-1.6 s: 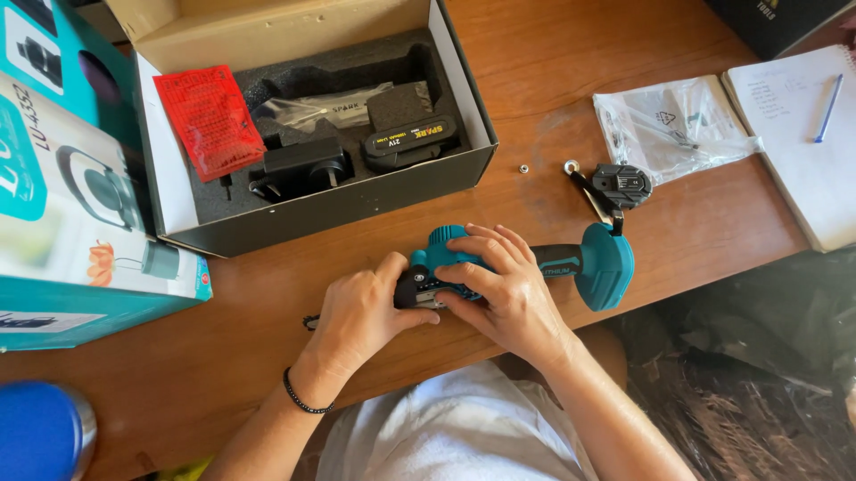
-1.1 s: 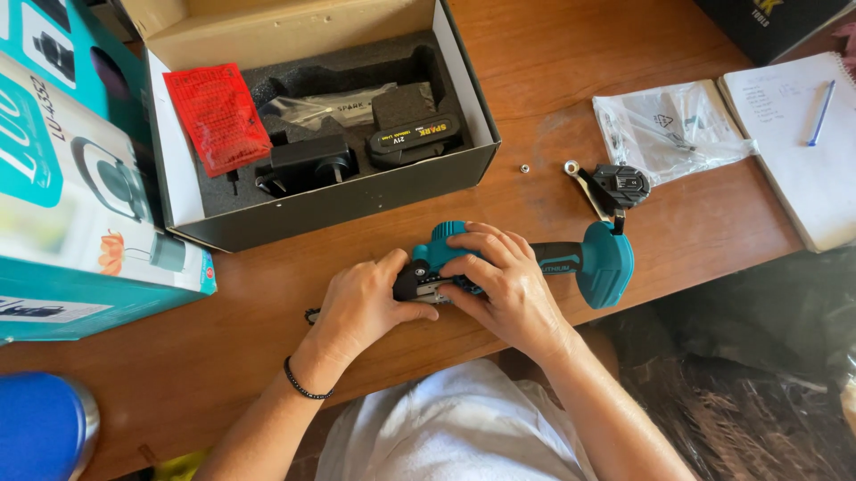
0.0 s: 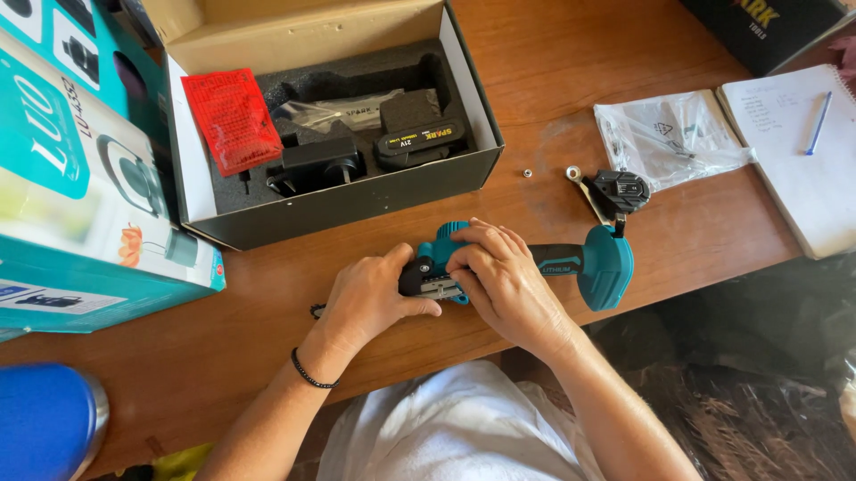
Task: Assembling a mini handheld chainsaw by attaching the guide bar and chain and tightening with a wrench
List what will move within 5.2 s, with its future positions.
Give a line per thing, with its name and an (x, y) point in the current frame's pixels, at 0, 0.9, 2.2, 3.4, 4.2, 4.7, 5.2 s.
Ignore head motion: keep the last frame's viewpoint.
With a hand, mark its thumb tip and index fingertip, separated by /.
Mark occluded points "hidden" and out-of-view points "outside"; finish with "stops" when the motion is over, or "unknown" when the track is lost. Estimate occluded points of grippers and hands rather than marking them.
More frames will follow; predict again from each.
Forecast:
teal mini chainsaw with bar and chain: (457, 270) (462, 270) (470, 254) (464, 246) stops
left hand: (439, 314)/(410, 268) (444, 314)/(406, 276) (445, 288)/(409, 229) (442, 264)/(454, 248) (439, 264)/(456, 246) (442, 262)/(455, 244) (445, 265)/(466, 248)
right hand: (451, 273)/(455, 270) (452, 301)/(456, 268) (464, 275)/(462, 230) (470, 243)/(466, 216) (459, 246)/(463, 210) (475, 234)/(467, 207) (468, 248)/(467, 207)

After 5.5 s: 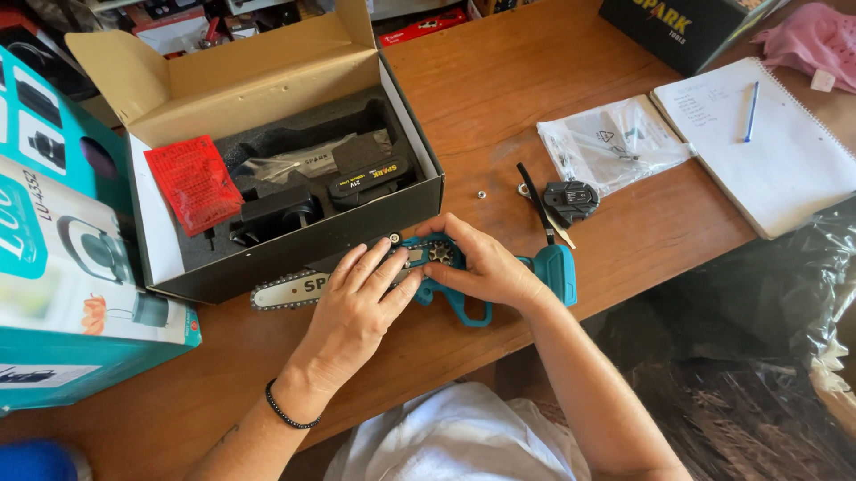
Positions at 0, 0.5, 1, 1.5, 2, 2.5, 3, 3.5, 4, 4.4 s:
black sprocket cover: (570, 199) (570, 199) (571, 201) (574, 210) (468, 244) (429, 252) (421, 255) stops
left hand: (403, 288)/(419, 269) (399, 279)/(419, 262) (399, 284)/(423, 267) (399, 286)/(421, 269) (412, 290)/(418, 271) (405, 279)/(408, 276) (407, 280)/(379, 275) (409, 281)/(381, 272) (408, 280)/(380, 272) (405, 279)/(389, 261)
right hand: (424, 270)/(418, 231) (498, 252)/(496, 219) (580, 224)/(583, 182) (564, 232)/(581, 200) (453, 288)/(477, 210) (418, 297)/(434, 225) (416, 302)/(427, 228) (417, 299)/(421, 228) (418, 301)/(420, 230) (425, 289)/(424, 232)

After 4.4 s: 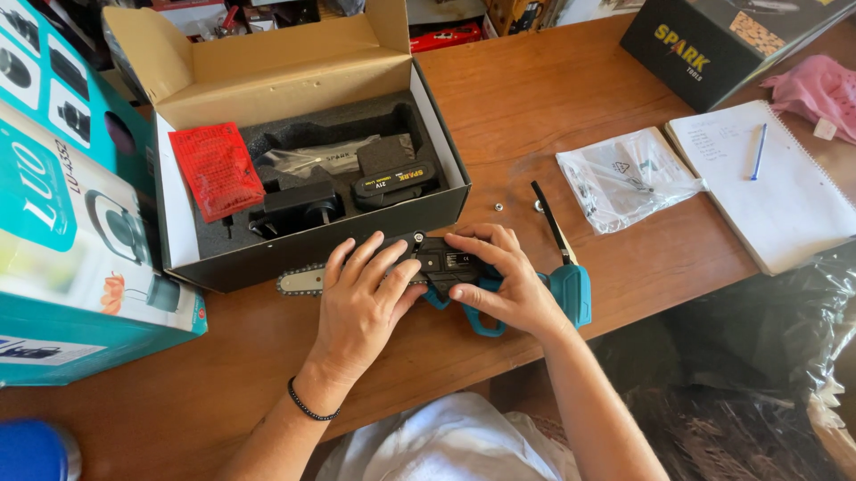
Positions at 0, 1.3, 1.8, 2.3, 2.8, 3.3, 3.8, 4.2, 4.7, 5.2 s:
left hand: (428, 283)/(415, 264) (426, 283)/(421, 262) (428, 284)/(422, 263) (432, 288)/(450, 266) (461, 304)/(445, 267) (447, 309)/(447, 266) (461, 301)/(443, 265) (461, 298)/(442, 265) (436, 307)/(407, 294) (429, 278)/(407, 269)
right hand: (449, 295)/(450, 238) (443, 298)/(447, 232) (444, 300)/(444, 234) (447, 302)/(450, 235) (463, 273)/(457, 232) (460, 272)/(454, 231) (459, 274)/(459, 233) (450, 283)/(460, 232) (453, 283)/(457, 232) (447, 288)/(457, 232)

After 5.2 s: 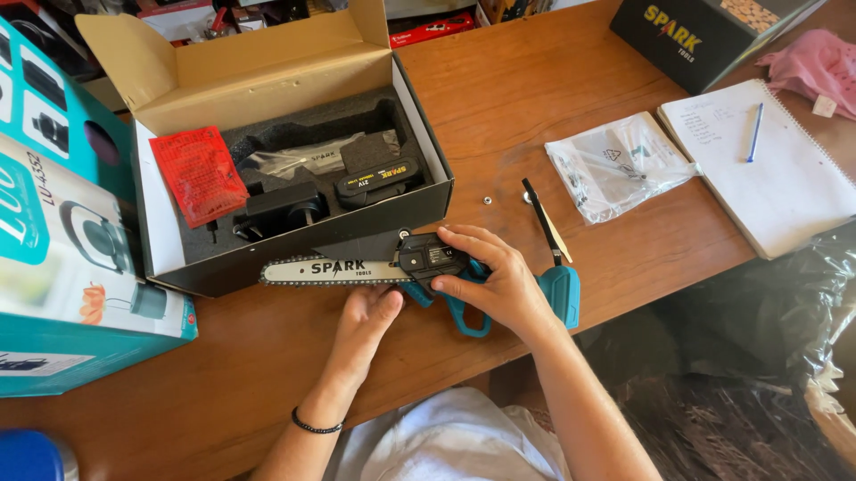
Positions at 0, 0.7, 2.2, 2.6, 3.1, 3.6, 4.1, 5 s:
teal mini chainsaw with bar and chain: (428, 275) (431, 280) (432, 287) (432, 287) (429, 284) (419, 277) (408, 278) (398, 283)
black sprocket cover: (431, 257) (431, 262) (429, 271) (426, 270) (426, 267) (424, 259) (406, 268) (398, 266)
small silver nut: (487, 200) (487, 200) (487, 200) (487, 200) (487, 200) (454, 230) (411, 267) hidden
left hand: (413, 277)/(394, 268) (454, 274)/(438, 302) (467, 260)/(437, 278) (472, 243)/(426, 264) (456, 247)/(419, 254) (447, 255)/(420, 250) (440, 263)/(422, 257) (437, 260)/(426, 262)
right hand: (432, 286)/(440, 230) (434, 293)/(442, 236) (453, 289)/(440, 247) (450, 289)/(437, 247) (495, 203)/(487, 182) (489, 204)/(486, 203) (410, 281)/(397, 260) (412, 278)/(423, 266)

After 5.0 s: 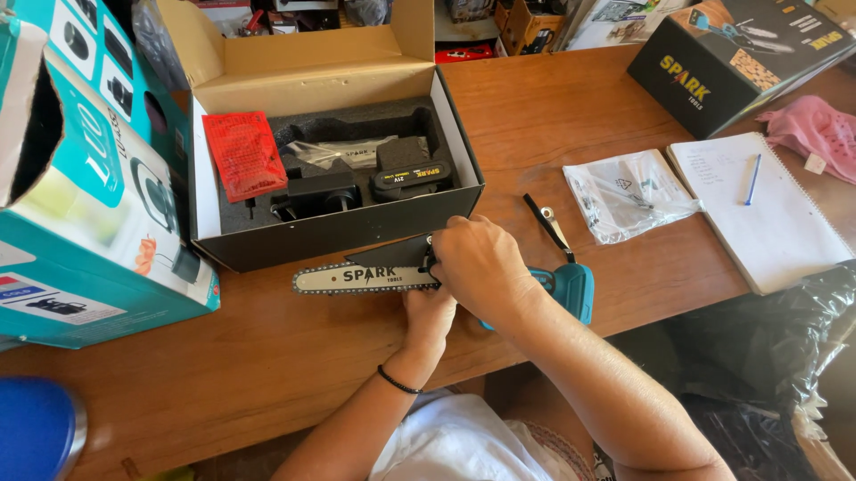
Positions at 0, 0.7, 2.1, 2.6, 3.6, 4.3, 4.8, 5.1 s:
teal mini chainsaw with bar and chain: (428, 278) (430, 276) (425, 274) (426, 272) (432, 268) (442, 281) (436, 320) (478, 321)
black sprocket cover: (429, 262) (428, 264) hidden hidden (431, 255) (440, 266) (448, 314) (490, 323)
small silver nut: hidden hidden hidden hidden hidden (422, 270) (430, 302) (485, 305)
left hand: (467, 260)/(456, 261) (466, 264)/(449, 255) (406, 288)/(396, 283) (385, 300)/(373, 294) (467, 255)/(445, 245) (461, 265)/(432, 254) (451, 316)/(448, 277) (493, 335)/(499, 315)
right hand: (444, 274)/(457, 263) (446, 270)/(451, 265) (437, 257)/(451, 256) (445, 260)/(454, 260) (442, 239)/(449, 239) (539, 292)/(547, 280) (483, 418)/(493, 379) (467, 462)/(464, 399)

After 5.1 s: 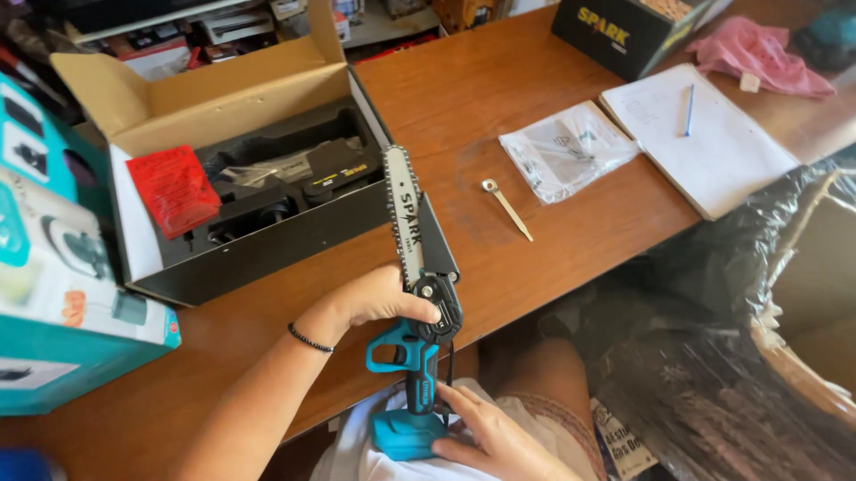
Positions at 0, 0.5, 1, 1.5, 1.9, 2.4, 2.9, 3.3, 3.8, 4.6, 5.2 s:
teal mini chainsaw with bar and chain: (423, 307) (430, 306) (423, 307) (410, 300) (408, 297) (407, 299) (407, 299) (407, 299) (408, 299) (399, 288) (407, 291)
black sprocket cover: (436, 306) (443, 314) (436, 315) (425, 310) (421, 309) (421, 309) (422, 308) (423, 309) (424, 308) (412, 298) (422, 301)
small silver nut: (427, 290) (435, 301) (428, 301) (418, 298) (415, 298) (415, 297) (415, 296) (417, 297) (418, 296) (406, 286) (416, 292)
small metal wrench: (508, 210) (508, 210) (509, 209) (475, 312) (440, 313) (438, 309) (437, 322) (433, 321) (435, 323) (436, 314) (438, 322)
left hand: (437, 318)/(446, 297) (440, 321)/(446, 280) (437, 330)/(432, 274) (422, 318)/(423, 277) (421, 315)/(421, 278) (421, 315)/(420, 275) (417, 315)/(422, 281) (418, 316)/(421, 277) (419, 316)/(421, 281) (424, 319)/(360, 244) (424, 317)/(410, 251)
right hand: (430, 445)/(422, 385) (485, 379)/(483, 380) (506, 229)/(506, 221) (484, 316)/(480, 313) (450, 320)/(440, 300) (449, 316)/(435, 296) (440, 353)/(433, 315) (442, 346)/(432, 312) (439, 343)/(430, 312) (455, 328)/(431, 304) (452, 336)/(435, 312)

